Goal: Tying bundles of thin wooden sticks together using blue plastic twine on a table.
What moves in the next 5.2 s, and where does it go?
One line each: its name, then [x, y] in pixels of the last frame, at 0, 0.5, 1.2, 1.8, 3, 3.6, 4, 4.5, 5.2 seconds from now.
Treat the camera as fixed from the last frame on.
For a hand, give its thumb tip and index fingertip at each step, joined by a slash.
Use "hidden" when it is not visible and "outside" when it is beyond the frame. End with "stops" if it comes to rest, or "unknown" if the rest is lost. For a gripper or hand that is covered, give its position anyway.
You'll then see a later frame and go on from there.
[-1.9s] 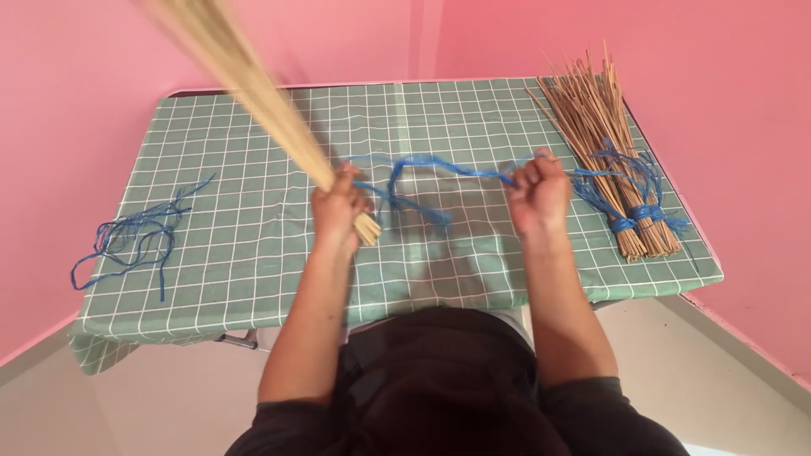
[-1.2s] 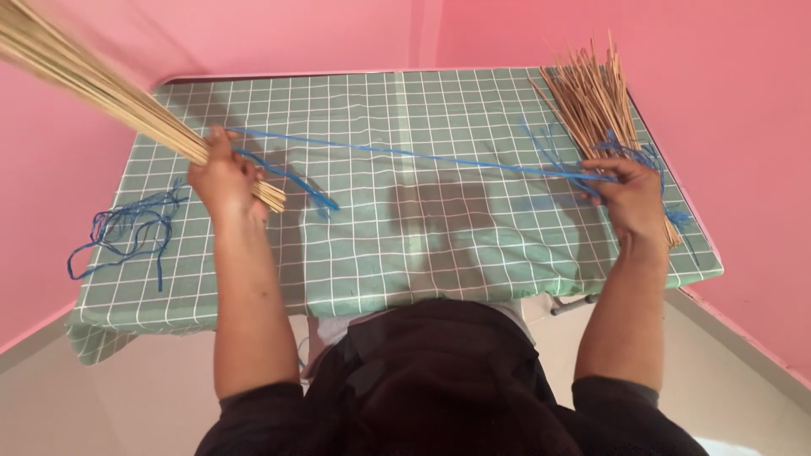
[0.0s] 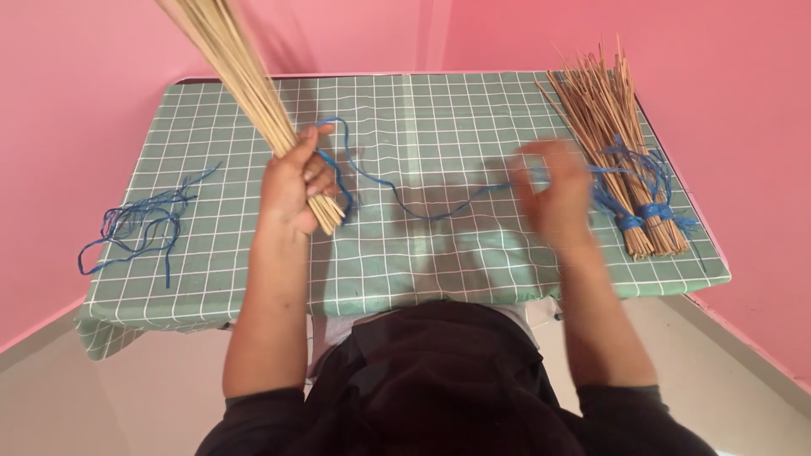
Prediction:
bundle of pale wooden sticks: [260, 101] [317, 109] [366, 109] [373, 110] [349, 99] [305, 175] [304, 194] [310, 195] [315, 207]
blue plastic twine: [412, 212] [399, 178] [545, 178] [474, 219] [501, 192] [516, 194] [499, 214] [475, 219] [473, 223]
left hand: [312, 128]/[332, 129] [368, 149]/[389, 146] [396, 181]/[399, 193] [396, 189]/[393, 205] [422, 165]/[441, 196] [424, 234]/[417, 191] [398, 208]/[390, 212] [461, 223]/[446, 184] [484, 227]/[474, 199]
right hand: [518, 168]/[520, 151] [395, 209]/[395, 171] [612, 117]/[599, 111] [474, 165]/[483, 161] [407, 221]/[420, 222] [444, 222]/[455, 215] [504, 153]/[471, 145] [496, 157]/[437, 144] [485, 212]/[443, 165]

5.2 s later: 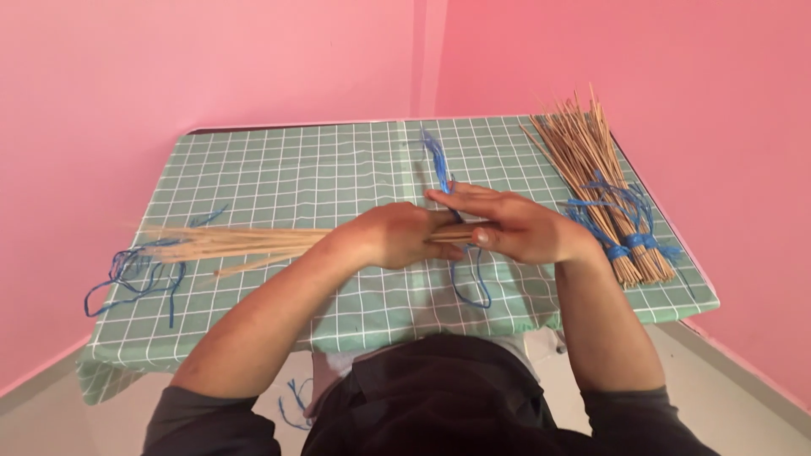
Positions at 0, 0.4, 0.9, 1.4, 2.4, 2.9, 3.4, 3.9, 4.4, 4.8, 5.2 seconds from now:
bundle of pale wooden sticks: [317, 241] [324, 244] [316, 242] [312, 229] [306, 264] [307, 268] [235, 233] [254, 236] [309, 226] [231, 201] [287, 221]
blue plastic twine: [464, 251] [462, 263] [457, 221] [456, 210] [453, 233] [440, 221] [418, 245] [466, 283] [471, 236] [404, 192] [473, 286]
left hand: [474, 254]/[465, 229] [471, 261]/[461, 246] [460, 268]/[453, 239] [464, 255]/[448, 242] [449, 277]/[430, 266] [446, 255]/[426, 246] [394, 243]/[389, 243] [425, 288]/[441, 279] [441, 253]/[431, 239] [375, 190]/[376, 183] [437, 277]/[439, 276]
right hand: [474, 240]/[434, 198] [476, 275]/[437, 213] [470, 195]/[447, 185] [463, 194]/[439, 185] [460, 218]/[460, 219] [440, 240]/[438, 245] [469, 295]/[472, 295] [462, 199]/[462, 197] [452, 249]/[448, 257] [448, 291]/[445, 285] [482, 192]/[474, 190]

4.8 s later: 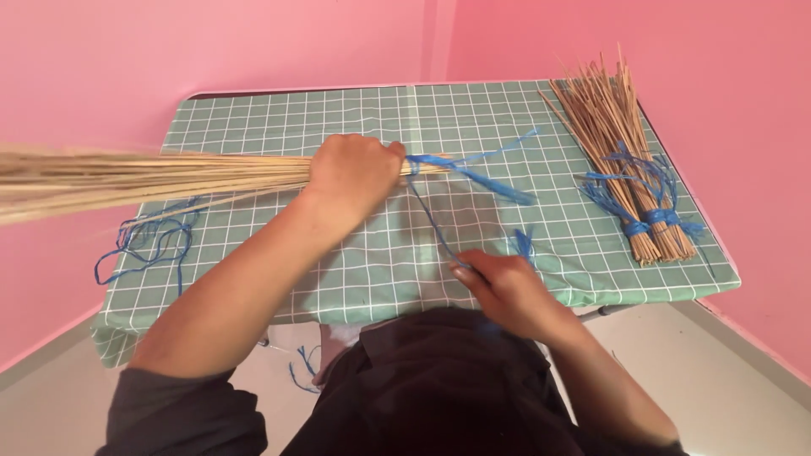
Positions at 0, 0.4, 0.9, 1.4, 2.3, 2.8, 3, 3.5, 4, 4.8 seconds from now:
bundle of pale wooden sticks: [234, 175] [292, 197] [268, 187] [308, 196] [267, 199] [248, 201] [309, 216] [255, 216] [320, 226] [387, 301]
blue plastic twine: [413, 168] [483, 268] [440, 198] [473, 225] [431, 249] [423, 217] [467, 292] [434, 213] [464, 266] [450, 211]
left hand: [383, 166]/[385, 159] [446, 257]/[448, 256] [422, 229]/[410, 194] [441, 221]/[436, 233] [413, 238]/[403, 245] [395, 208]/[391, 217] [430, 263]/[427, 291] [404, 204]/[405, 213] [425, 258]/[417, 263] [450, 196]/[450, 221]
right hand: [457, 272]/[454, 266] [497, 169]/[488, 167] [460, 282]/[452, 265] [480, 259]/[449, 230] [483, 275]/[474, 278] [473, 288]/[469, 290] [494, 219]/[493, 223] [467, 258]/[467, 260] [457, 239]/[460, 252] [457, 218]/[461, 232]

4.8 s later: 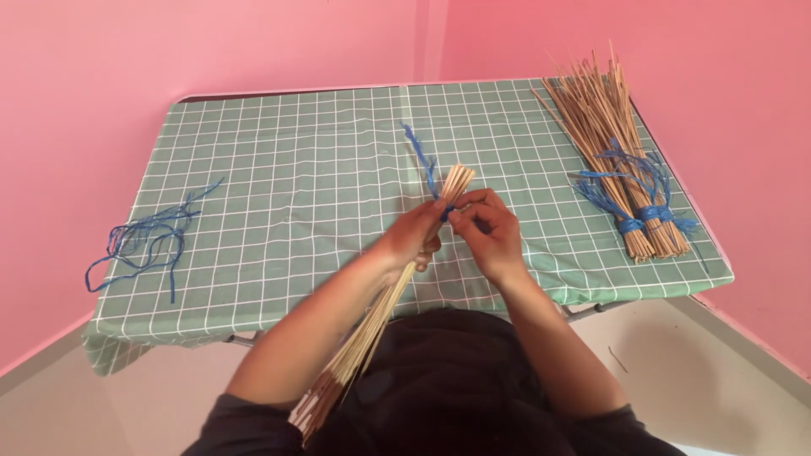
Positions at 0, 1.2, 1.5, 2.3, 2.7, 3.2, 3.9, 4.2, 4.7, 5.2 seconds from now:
bundle of pale wooden sticks: [384, 301] [403, 292] [401, 291] [403, 289] [404, 294] [403, 291] stops
left hand: [446, 195]/[446, 219] [438, 198]/[445, 192] [446, 209]/[452, 199] [466, 206]/[457, 191] [453, 201]/[448, 206] [451, 223]/[454, 204] [439, 225]/[448, 209] [440, 223]/[448, 208] [443, 227]/[447, 213] [440, 206]/[432, 204]
right hand: [453, 216]/[457, 231] [454, 202]/[453, 190] [453, 203]/[450, 194] [457, 209]/[458, 169] [452, 197]/[451, 200] [458, 198]/[457, 201] [459, 197]/[455, 204] [460, 193]/[458, 199] [454, 194]/[450, 196] [454, 218]/[463, 187]

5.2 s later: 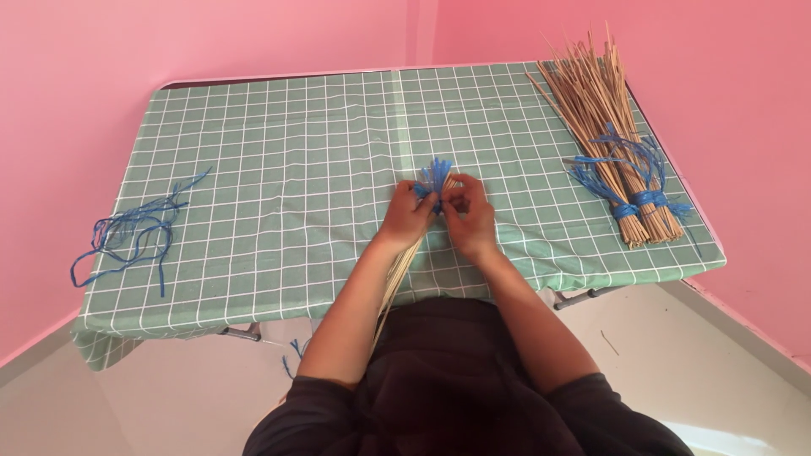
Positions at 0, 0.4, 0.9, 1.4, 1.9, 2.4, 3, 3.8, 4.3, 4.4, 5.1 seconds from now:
bundle of pale wooden sticks: [397, 276] [395, 274] [399, 277] [392, 271] [391, 274] [349, 248] [387, 95] [423, 99] [429, 102] [431, 108] [423, 102]
blue plastic twine: [436, 194] [430, 192] [429, 198] [430, 200] [437, 202] [481, 185] [441, 213] [437, 226] [439, 226] [441, 228] [438, 215]
left hand: [432, 193]/[424, 192] [435, 194]/[434, 200] [431, 192]/[424, 197] [423, 181]/[421, 186] [421, 180]/[423, 190] [457, 225]/[454, 175] [438, 135]/[428, 117] [471, 190]/[462, 198] [471, 193]/[459, 211] [471, 194]/[458, 209] [453, 205]/[447, 195]
right hand: [447, 205]/[455, 174] [435, 210]/[439, 199] [440, 209]/[442, 215] [464, 213]/[466, 227] [474, 220]/[475, 230] [490, 179]/[496, 172] [428, 237]/[435, 230] [416, 229]/[421, 226] [420, 236]/[428, 242] [419, 234]/[421, 236] [410, 240]/[410, 218]

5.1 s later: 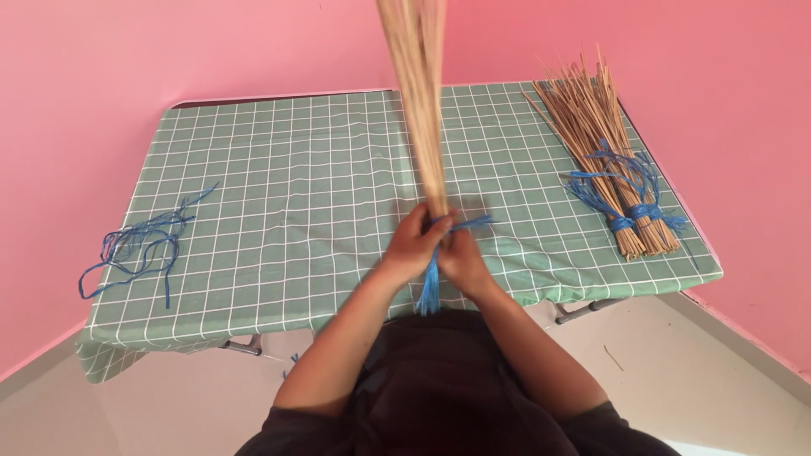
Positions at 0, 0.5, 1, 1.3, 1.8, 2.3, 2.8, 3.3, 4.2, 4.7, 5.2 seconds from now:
bundle of pale wooden sticks: [423, 120] [427, 194] [341, 146] [373, 193] [315, 140] [473, 155] [512, 139] [483, 146] [431, 150] [410, 137] [385, 131]
blue plastic twine: [438, 228] [332, 293] [325, 262] [326, 290] [337, 241] [425, 276] [440, 254] [436, 253] [430, 260] [422, 233] [430, 221]
left hand: [453, 218]/[448, 209] [372, 242]/[380, 217] [328, 205]/[318, 183] [346, 244]/[345, 220] [328, 201]/[334, 198] [444, 260]/[455, 257] [454, 260]/[445, 269] [451, 265]/[453, 259] [443, 231]/[438, 220] [442, 200]/[421, 183] [425, 169]/[414, 153]
right hand: [411, 252]/[411, 231] [428, 297]/[429, 258] [429, 299]/[429, 260] [430, 298]/[430, 259] [442, 280]/[443, 253] [438, 175]/[437, 157] [487, 144]/[477, 145] [449, 161]/[455, 136] [435, 213]/[431, 179] [453, 209]/[452, 180] [435, 255]/[444, 211]

